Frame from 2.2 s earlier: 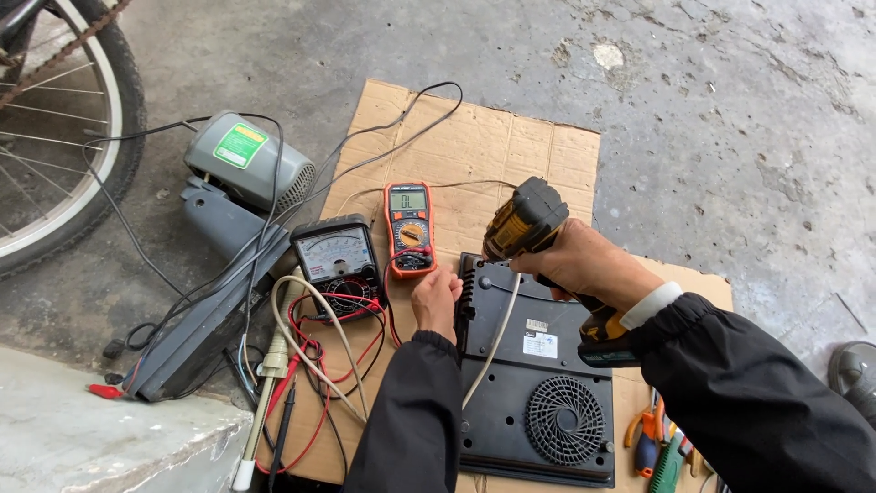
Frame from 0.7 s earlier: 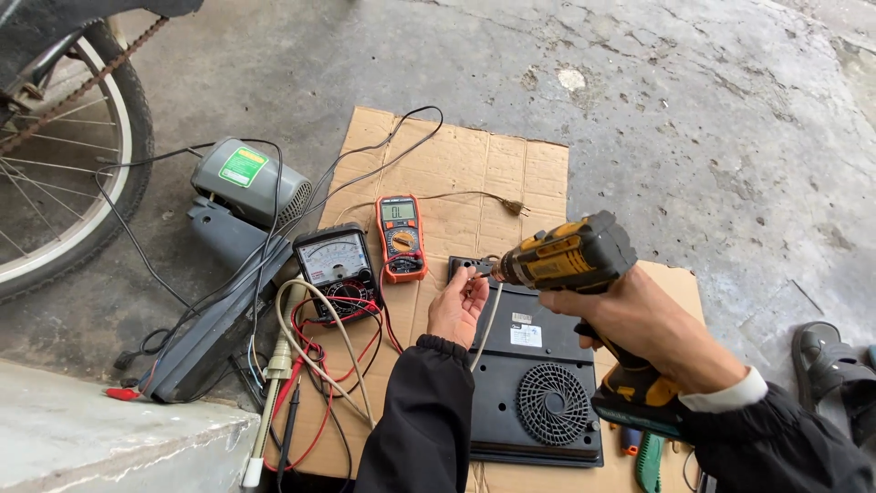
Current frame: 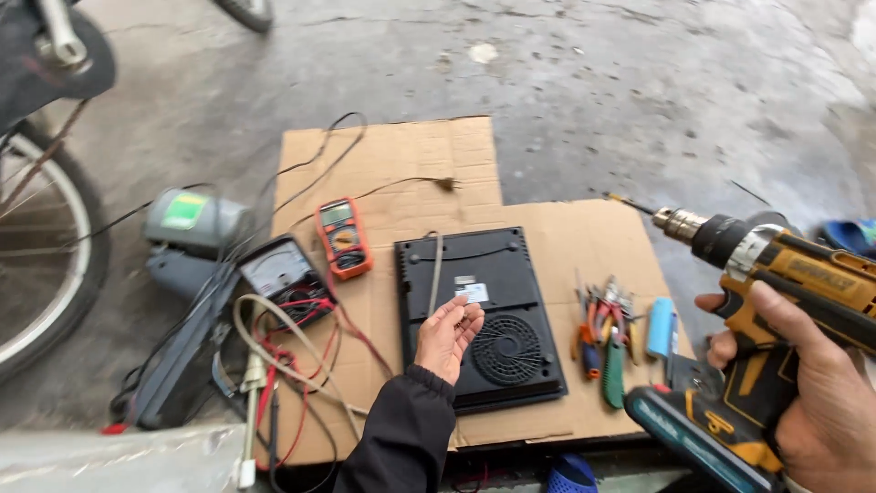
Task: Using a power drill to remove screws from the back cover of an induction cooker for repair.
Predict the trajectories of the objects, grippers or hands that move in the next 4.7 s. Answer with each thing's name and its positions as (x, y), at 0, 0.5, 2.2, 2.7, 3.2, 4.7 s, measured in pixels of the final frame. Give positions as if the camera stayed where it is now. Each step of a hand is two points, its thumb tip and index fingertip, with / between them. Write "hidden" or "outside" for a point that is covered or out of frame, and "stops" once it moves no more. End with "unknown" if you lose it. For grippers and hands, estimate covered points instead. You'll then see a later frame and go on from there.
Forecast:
yellow and black cordless drill: (783, 294) outside hidden hidden (679, 297) (579, 211)
small dark screws: (464, 325) (554, 317) hidden hidden hidden hidden
left hand: (460, 307)/(465, 300) (535, 295)/(557, 295) (283, 443)/(284, 423) (321, 331)/(320, 320) (266, 336)/(278, 322) (413, 335)/(400, 329)
right hand: (754, 283)/(706, 299) outside/(851, 335) unknown

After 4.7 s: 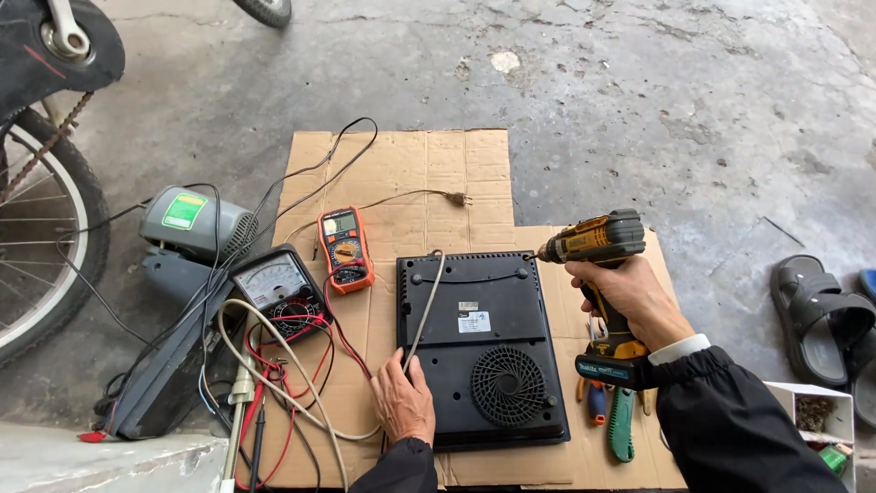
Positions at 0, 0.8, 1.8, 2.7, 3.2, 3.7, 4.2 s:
yellow and black cordless drill: (602, 253) (566, 222) (572, 225) (567, 222) (564, 223) (567, 225) (572, 227)
right hand: (569, 267)/(571, 267) (545, 247)/(548, 246) (548, 251)/(555, 249) (545, 248)/(552, 248) (544, 250)/(549, 245) (546, 251)/(551, 248) (549, 253)/(556, 246)

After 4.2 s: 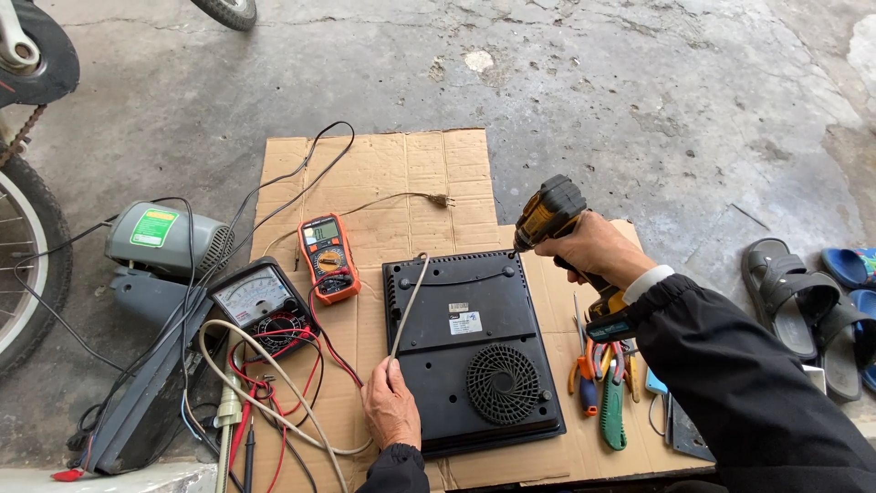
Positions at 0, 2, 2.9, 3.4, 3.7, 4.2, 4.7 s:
yellow and black cordless drill: (558, 222) hidden outside outside outside outside outside
left hand: (394, 364)/(393, 360) (275, 365)/(286, 367) (298, 364)/(296, 352) (326, 361)/(329, 348) (331, 365)/(320, 353) (349, 349)/(345, 369) (388, 384)/(376, 378)

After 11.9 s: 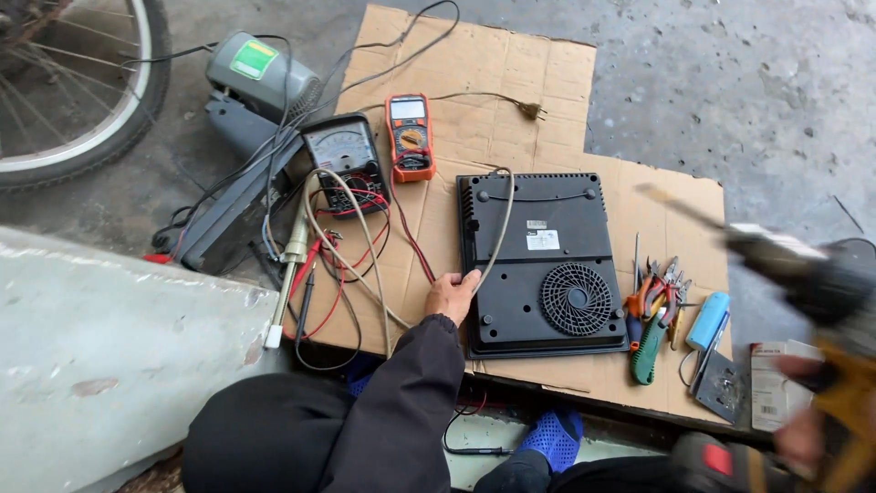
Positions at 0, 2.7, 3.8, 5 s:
yellow and black cordless drill: hidden (693, 334) (710, 319) (654, 384)
black induction cooker: (542, 263) (535, 236) (567, 237) (539, 244)
left hand: (479, 271)/(463, 278) (452, 263)/(419, 269) (475, 253)/(424, 246) (467, 263)/(404, 249)

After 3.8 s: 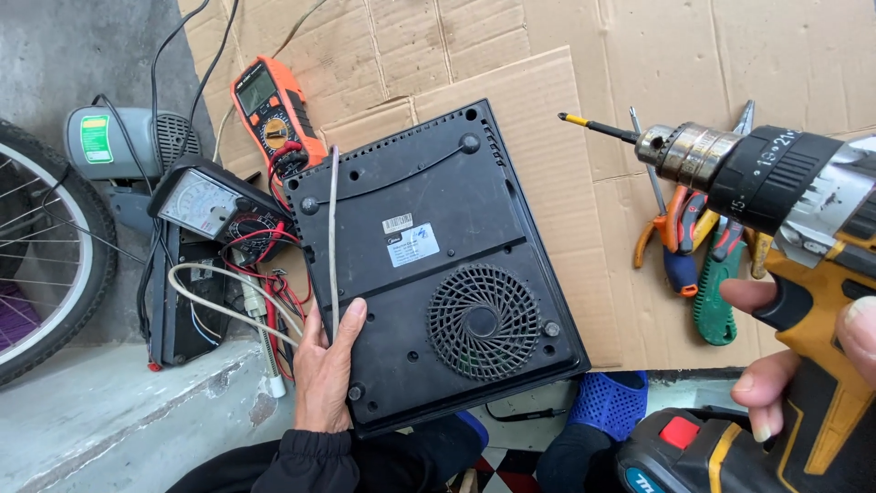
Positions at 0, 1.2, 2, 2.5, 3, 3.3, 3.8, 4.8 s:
yellow and black cordless drill: (814, 240) (664, 421) (525, 443) (484, 415) (497, 415) (489, 413) (466, 426) (441, 388)
black induction cooker: (431, 271) (371, 321) (347, 350) (348, 349) (348, 352) (349, 352) (352, 345) (370, 337)
left hand: (358, 303)/(329, 289) (366, 307)/(322, 291) (361, 317)/(321, 292) (366, 313)/(325, 291) (368, 310)/(328, 289) (367, 307)/(332, 286) (362, 302)/(336, 275) (378, 300)/(380, 282)
right hand: (843, 299)/(738, 288) (668, 461)/(667, 411) (478, 490)/(486, 447) (448, 474)/(462, 420) (457, 459)/(473, 467) (453, 463)/(469, 460) (433, 477)/(450, 456) (410, 439)/(442, 385)

